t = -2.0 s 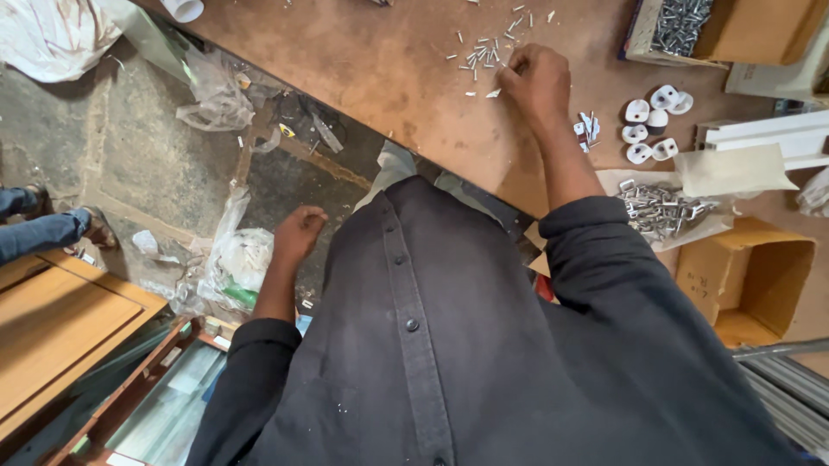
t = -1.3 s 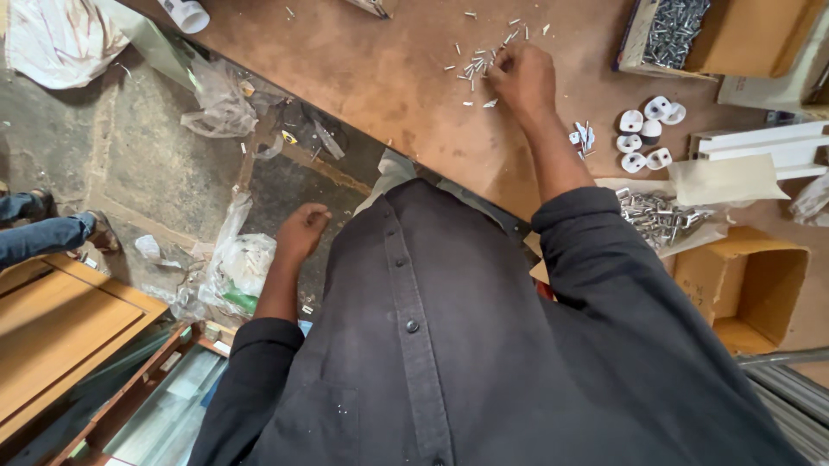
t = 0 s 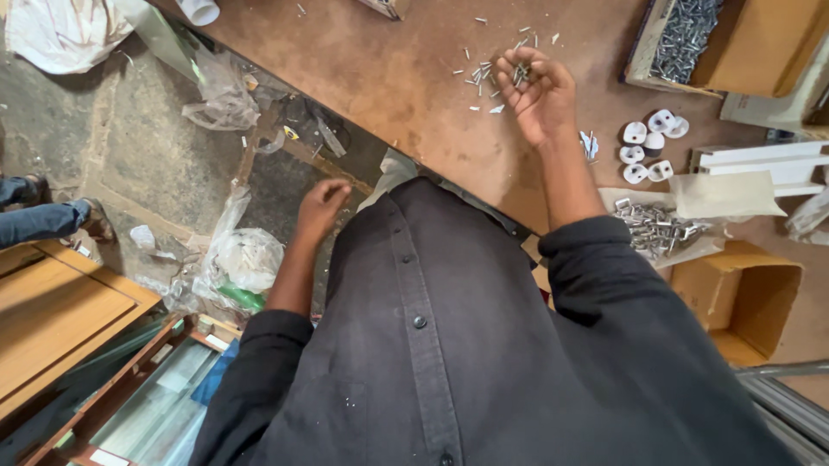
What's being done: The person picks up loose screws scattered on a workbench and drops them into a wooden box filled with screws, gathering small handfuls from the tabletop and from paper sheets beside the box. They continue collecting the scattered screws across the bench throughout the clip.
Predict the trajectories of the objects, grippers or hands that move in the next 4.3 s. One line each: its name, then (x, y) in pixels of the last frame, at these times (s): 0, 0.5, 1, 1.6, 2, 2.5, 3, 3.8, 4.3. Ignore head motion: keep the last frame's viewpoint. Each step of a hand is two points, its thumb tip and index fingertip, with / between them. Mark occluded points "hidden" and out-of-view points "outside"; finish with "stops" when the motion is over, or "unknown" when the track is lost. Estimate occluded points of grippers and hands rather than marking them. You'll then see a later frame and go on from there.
handful of small silver screws: (519, 74) (449, 114) (385, 87) hidden hidden hidden hidden hidden hidden
left hand: (349, 186)/(348, 182) (415, 99)/(440, 108) (386, 60)/(399, 64) outside outside (319, 28)/(319, 17) (331, 157)/(328, 145) (349, 222)/(341, 204) (315, 249)/(306, 241)
right hand: (539, 56)/(521, 49) (502, 88)/(447, 83) (481, 97)/(451, 98) (480, 173)/(480, 168) (471, 187)/(474, 185) (532, 95)/(539, 98) (544, 46)/(550, 44) (531, 39)/(532, 31) (532, 20)/(538, 23)

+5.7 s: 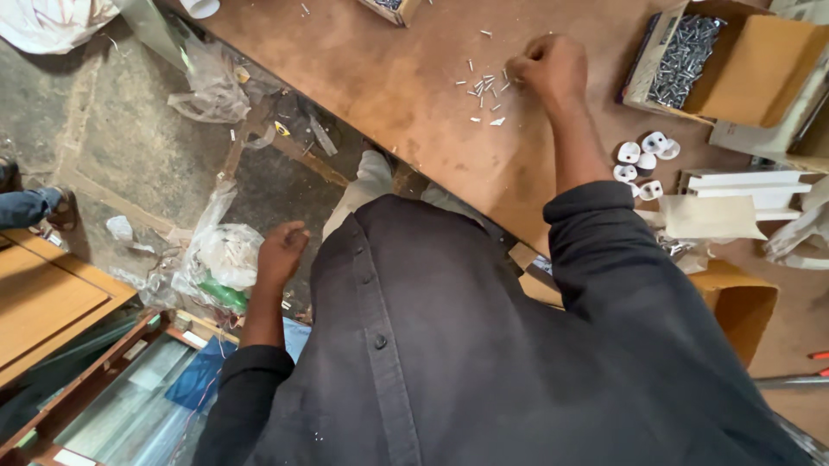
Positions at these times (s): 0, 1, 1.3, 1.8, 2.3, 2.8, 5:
handful of small silver screws: hidden (554, 68) (561, 86) (550, 85) (540, 83) (529, 82) hidden
left hand: (308, 233)/(301, 225) (310, 238)/(303, 229) (307, 256)/(300, 248) (311, 240)/(304, 231) (292, 254)/(285, 247) (288, 233)/(281, 227) (152, 206)/(146, 209)
right hand: (517, 60)/(526, 61) (534, 67)/(534, 66) (569, 70)/(564, 73) (505, 87)/(510, 80) (512, 63)/(519, 68) (530, 42)/(528, 53) unknown

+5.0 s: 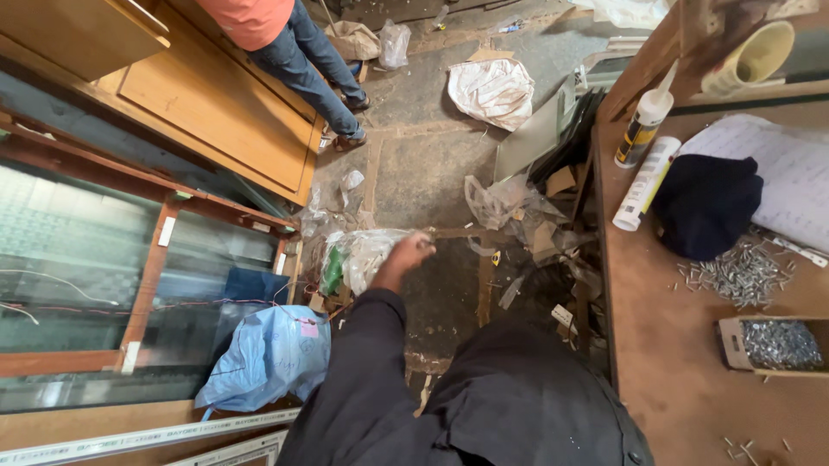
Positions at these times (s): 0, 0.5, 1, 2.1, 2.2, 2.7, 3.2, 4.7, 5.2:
handful of small silver screws: hidden hidden outside (684, 458) (698, 422) hidden hidden hidden hidden
left hand: (438, 240)/(429, 234) outside (185, 63)/(172, 37) (548, 316)/(549, 310) (524, 321)/(524, 317) (444, 332)/(444, 326) (539, 365)/(538, 360) (676, 437)/(685, 443) (675, 432)/(687, 436)

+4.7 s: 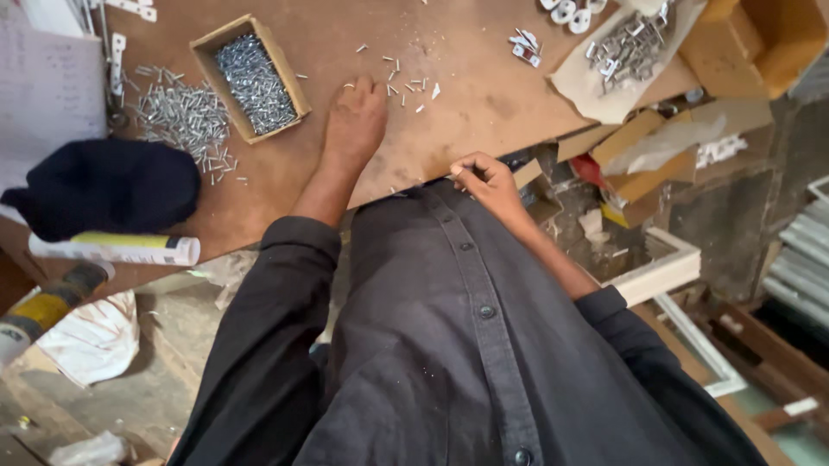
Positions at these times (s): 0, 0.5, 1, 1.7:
left hand: (375, 105)/(377, 99) (371, 105)/(369, 96) (420, 127)/(416, 122) (348, 72)/(352, 61)
right hand: (458, 169)/(457, 170) (472, 135)/(466, 139) (452, 112)/(438, 123) (417, 97)/(422, 83)

